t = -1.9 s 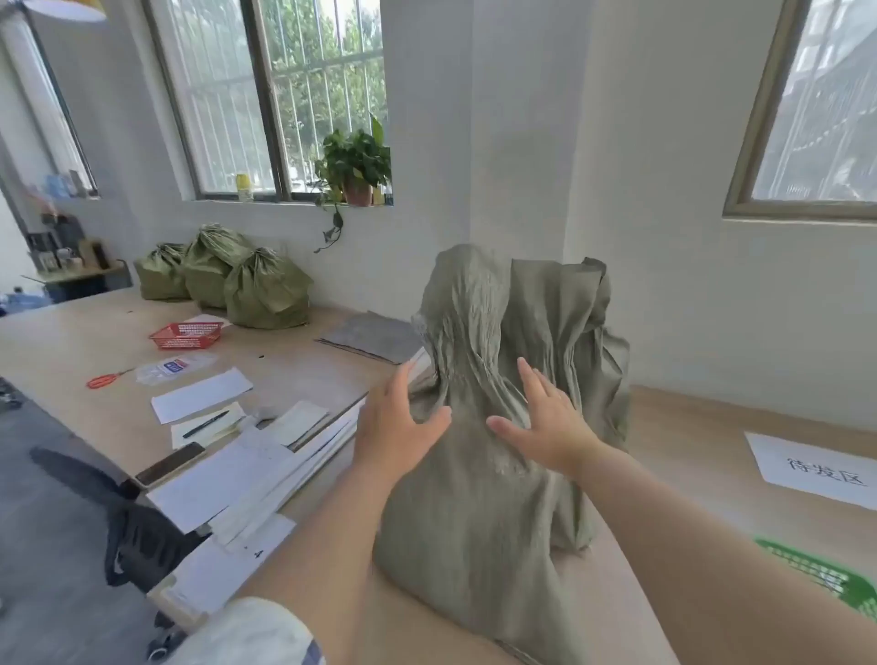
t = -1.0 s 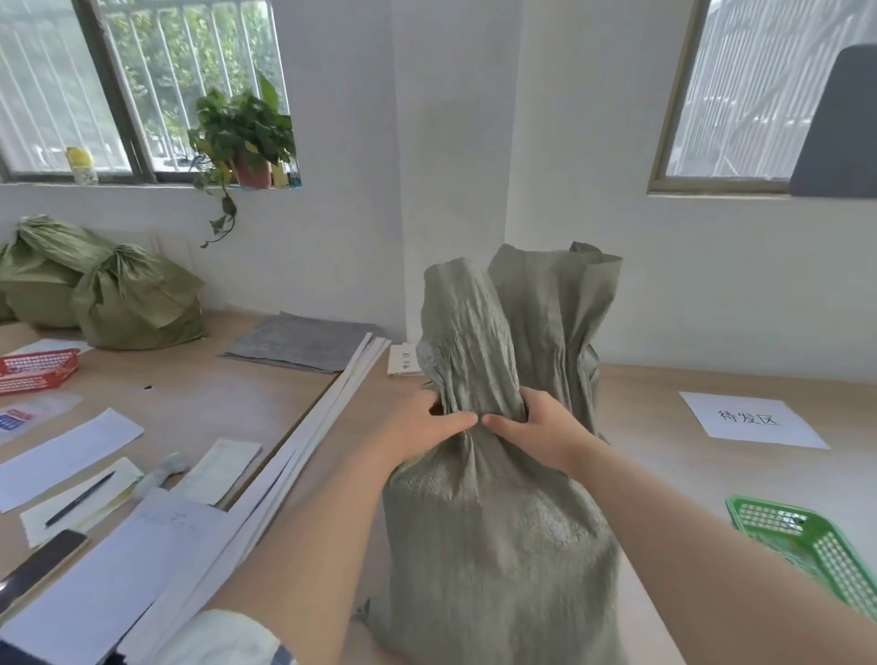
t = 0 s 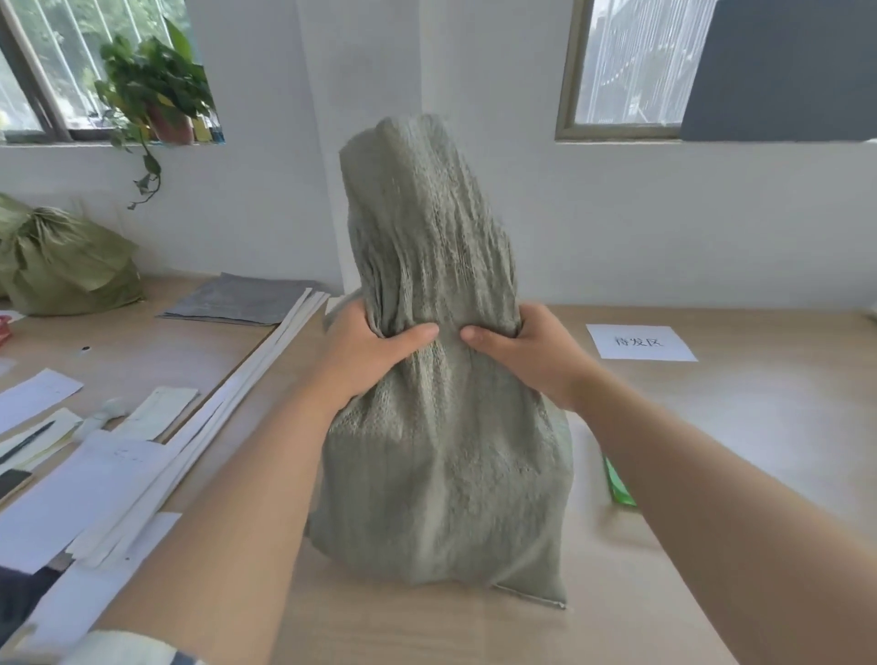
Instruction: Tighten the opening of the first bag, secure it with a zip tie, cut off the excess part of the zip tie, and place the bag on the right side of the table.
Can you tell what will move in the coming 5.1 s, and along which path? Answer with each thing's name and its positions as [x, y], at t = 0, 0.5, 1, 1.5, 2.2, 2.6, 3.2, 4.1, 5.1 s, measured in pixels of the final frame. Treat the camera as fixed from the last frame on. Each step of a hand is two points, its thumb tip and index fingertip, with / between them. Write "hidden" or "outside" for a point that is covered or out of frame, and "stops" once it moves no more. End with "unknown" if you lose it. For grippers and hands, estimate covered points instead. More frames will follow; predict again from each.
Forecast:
gray-green woven sack: [441, 391] [630, 436] [654, 429] [668, 422] [649, 407] [634, 402] [640, 402] [660, 392] [651, 402]
left hand: [439, 328]/[425, 306] [646, 338]/[576, 314] [678, 325]/[677, 318] [713, 382]/[710, 347] [671, 369]/[677, 351] [636, 364]/[652, 355] [672, 332]/[658, 347] [697, 334]/[681, 352] [682, 338]/[667, 354]
right hand: [464, 332]/[465, 328] [666, 350]/[665, 353] [677, 331]/[662, 331] [662, 329]/[657, 289] [644, 289]/[661, 267] [648, 295]/[645, 298] [728, 431]/[721, 426] [746, 521]/[740, 520] [759, 497]/[759, 500]

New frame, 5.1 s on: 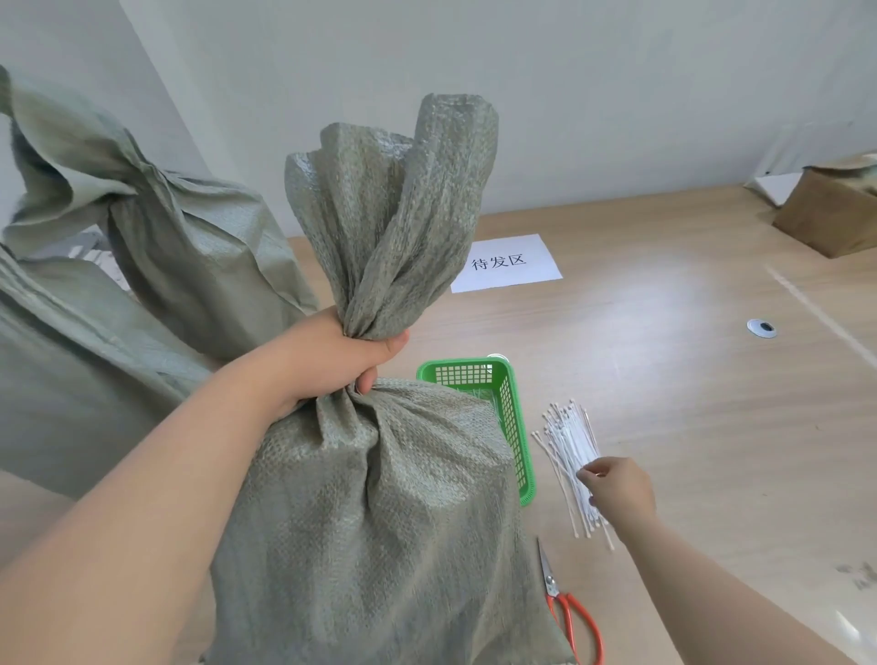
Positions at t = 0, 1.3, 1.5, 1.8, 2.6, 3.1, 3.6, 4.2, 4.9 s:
gray-green woven sack: [377, 439] [287, 523] [261, 555] [246, 615] [271, 569] [273, 570] [273, 564] [268, 553] [243, 561]
white zip tie: [581, 473] [340, 403] [301, 409] [295, 416] [280, 434] [288, 446] [301, 450] [281, 448] [227, 433]
left hand: [409, 330]/[359, 382] [306, 391]/[283, 439] [284, 392]/[253, 367] [272, 397]/[273, 389] [228, 404]/[221, 449] [282, 444]/[273, 390] [281, 481]/[278, 401] [284, 484]/[270, 411] [246, 438]/[268, 421]
right hand: [580, 474]/[579, 479] [334, 384]/[303, 402] [312, 402]/[281, 410] [274, 428]/[242, 469] [292, 430]/[268, 424] [308, 457]/[255, 446] [295, 453]/[291, 442] [294, 461]/[253, 482] [119, 528]/[182, 538]

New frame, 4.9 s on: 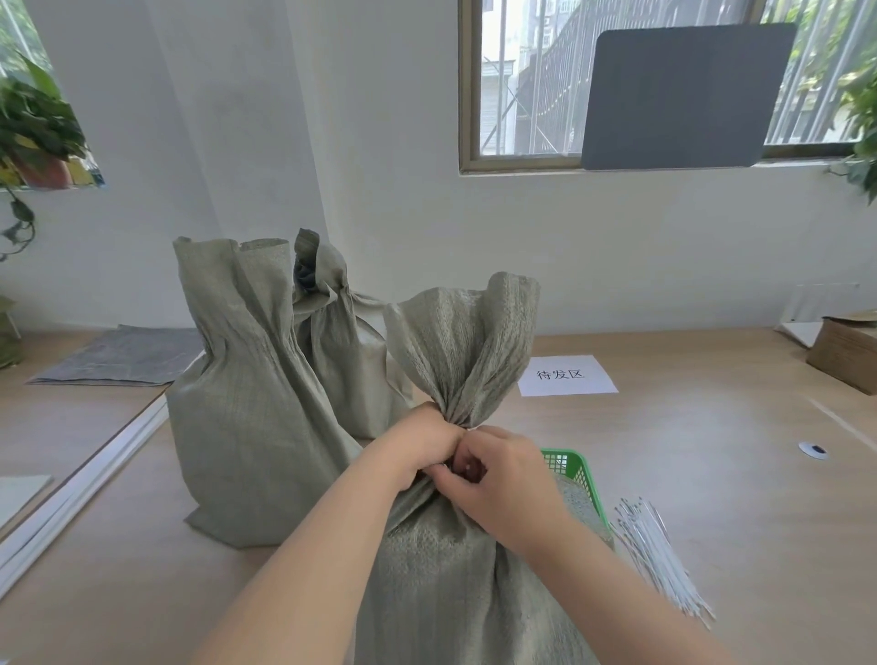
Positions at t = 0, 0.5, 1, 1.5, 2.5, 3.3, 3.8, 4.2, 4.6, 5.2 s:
white zip tie: [470, 431] [457, 458] [468, 452] [475, 453] [476, 459] [479, 467] [487, 467] [485, 466] [482, 459] [472, 459]
left hand: [464, 443]/[472, 437] [477, 445]/[477, 427] [483, 463]/[474, 449] [477, 447]/[476, 444] [475, 455]/[467, 464] [480, 459]/[470, 466] [485, 466]/[483, 464] [487, 482]/[478, 468] [487, 471]/[479, 463] [471, 472]/[469, 466]
right hand: [432, 466]/[467, 474] [472, 451]/[487, 473] [470, 450]/[489, 474] [484, 466]/[477, 457] [478, 458]/[476, 456] [486, 463]/[476, 461] [487, 468]/[486, 472] [486, 461]/[483, 477] [479, 457]/[481, 475] [479, 463]/[468, 456]

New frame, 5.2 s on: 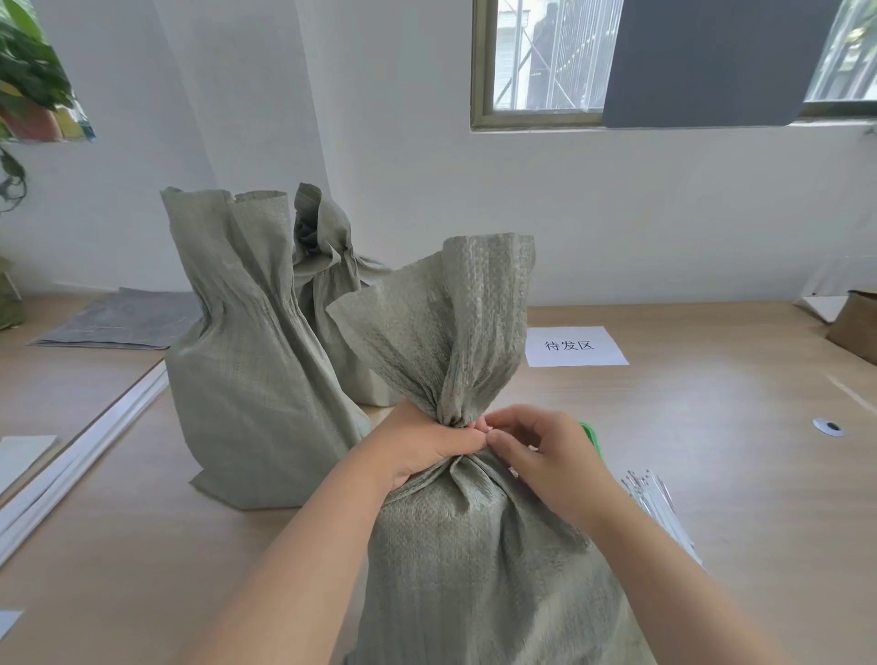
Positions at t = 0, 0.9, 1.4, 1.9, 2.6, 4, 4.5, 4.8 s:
gray-green woven sack: [469, 505] [472, 497] [469, 504] [470, 504] [467, 502] [484, 485] stops
left hand: [483, 444]/[482, 438] [484, 435]/[481, 426] [492, 444]/[472, 420] [482, 450]/[469, 429] [480, 443]/[475, 431] [483, 436]/[473, 418] unknown
right hand: [492, 435]/[481, 427] [509, 415]/[497, 420] [525, 428]/[505, 440] [484, 439]/[503, 448] [501, 432]/[516, 439] [651, 656]/[654, 646] [649, 650]/[666, 658] [656, 654]/[675, 660]

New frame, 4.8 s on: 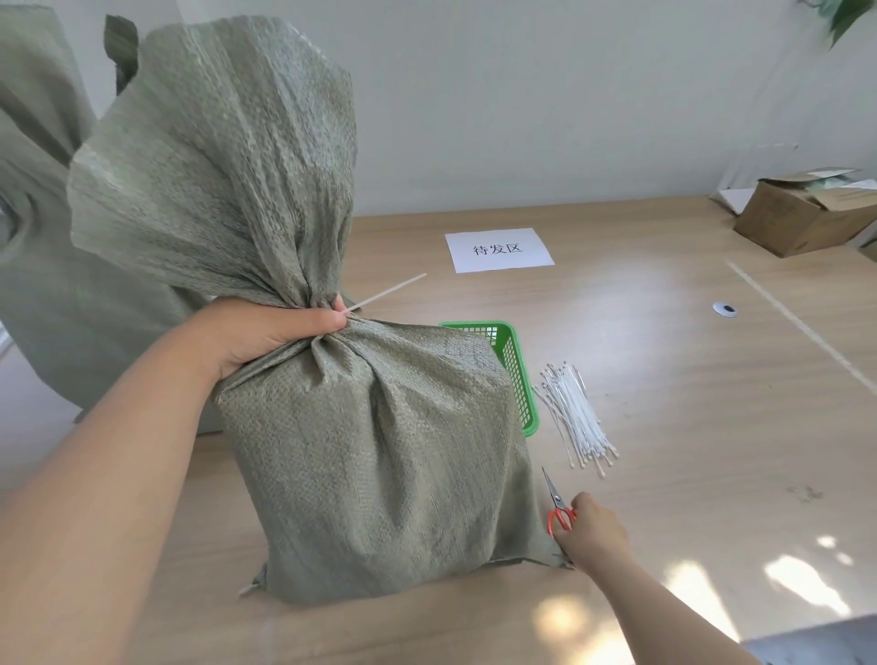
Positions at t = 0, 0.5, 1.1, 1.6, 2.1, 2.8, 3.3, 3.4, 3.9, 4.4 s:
gray-green woven sack: [355, 381] [351, 383] [343, 390] [340, 383] [333, 378] [336, 380] [329, 381] stops
orange-handled scissors: [562, 510] [571, 402] [455, 341] [309, 345] [292, 326] [301, 333] [302, 339] [303, 340] [310, 345] [355, 340]
right hand: [558, 515]/[573, 517] [568, 414]/[567, 402] [464, 344]/[477, 359] [371, 368]/[390, 386] [341, 344]/[361, 362] [337, 344]/[362, 355] [332, 343]/[355, 352] [330, 342]/[356, 351] [333, 348]/[355, 347] [369, 344]/[393, 343]

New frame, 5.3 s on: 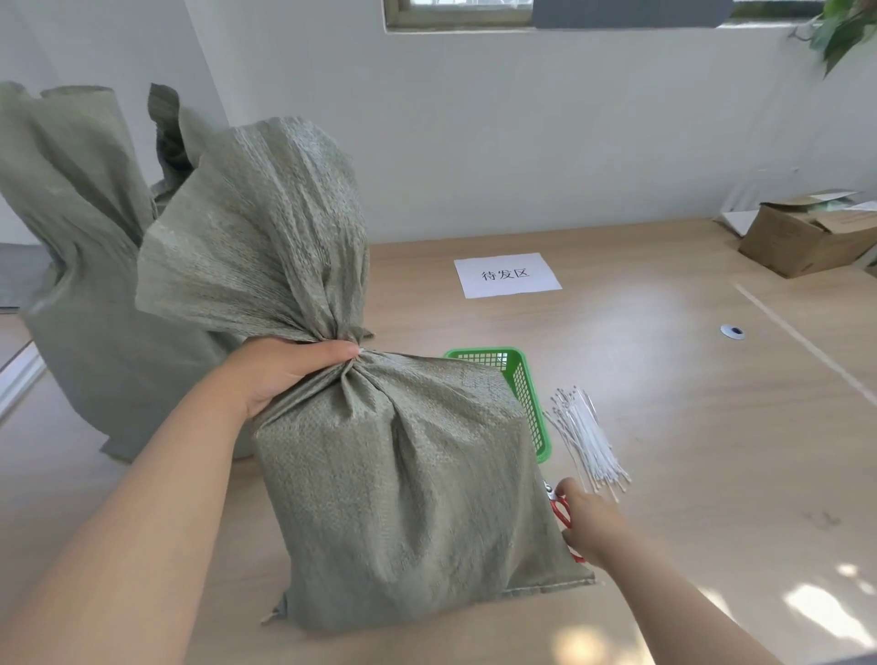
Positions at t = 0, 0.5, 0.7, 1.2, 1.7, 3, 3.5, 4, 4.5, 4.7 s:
gray-green woven sack: [373, 409] [375, 401] [375, 401] [375, 414] [377, 428] [407, 417] [448, 257] [484, 114] [493, 109] [477, 131]
white zip tie: [360, 351] [363, 350] [362, 350] [359, 359] [359, 375] [368, 329] [417, 132] outside [475, 47] [461, 86]
orange-handled scissors: [559, 509] [561, 517] [562, 523] [584, 552] [584, 552] [584, 552] [584, 552] hidden hidden hidden
left hand: [363, 351]/[356, 347] [369, 357]/[362, 349] [372, 354]/[357, 349] [373, 365]/[351, 354] [358, 383]/[349, 347] [354, 515]/[299, 447] [373, 300]/[328, 262] [401, 149]/[388, 128] [447, 137]/[440, 125] [437, 159]/[432, 153]
right hand: [579, 534]/[561, 501] [564, 529]/[568, 524] [560, 529]/[572, 533] [560, 502]/[560, 477] [498, 438]/[492, 372] [532, 466]/[523, 367] [568, 308]/[575, 255] [597, 151]/[600, 117] [558, 133]/[558, 114] [533, 159]/[533, 145]

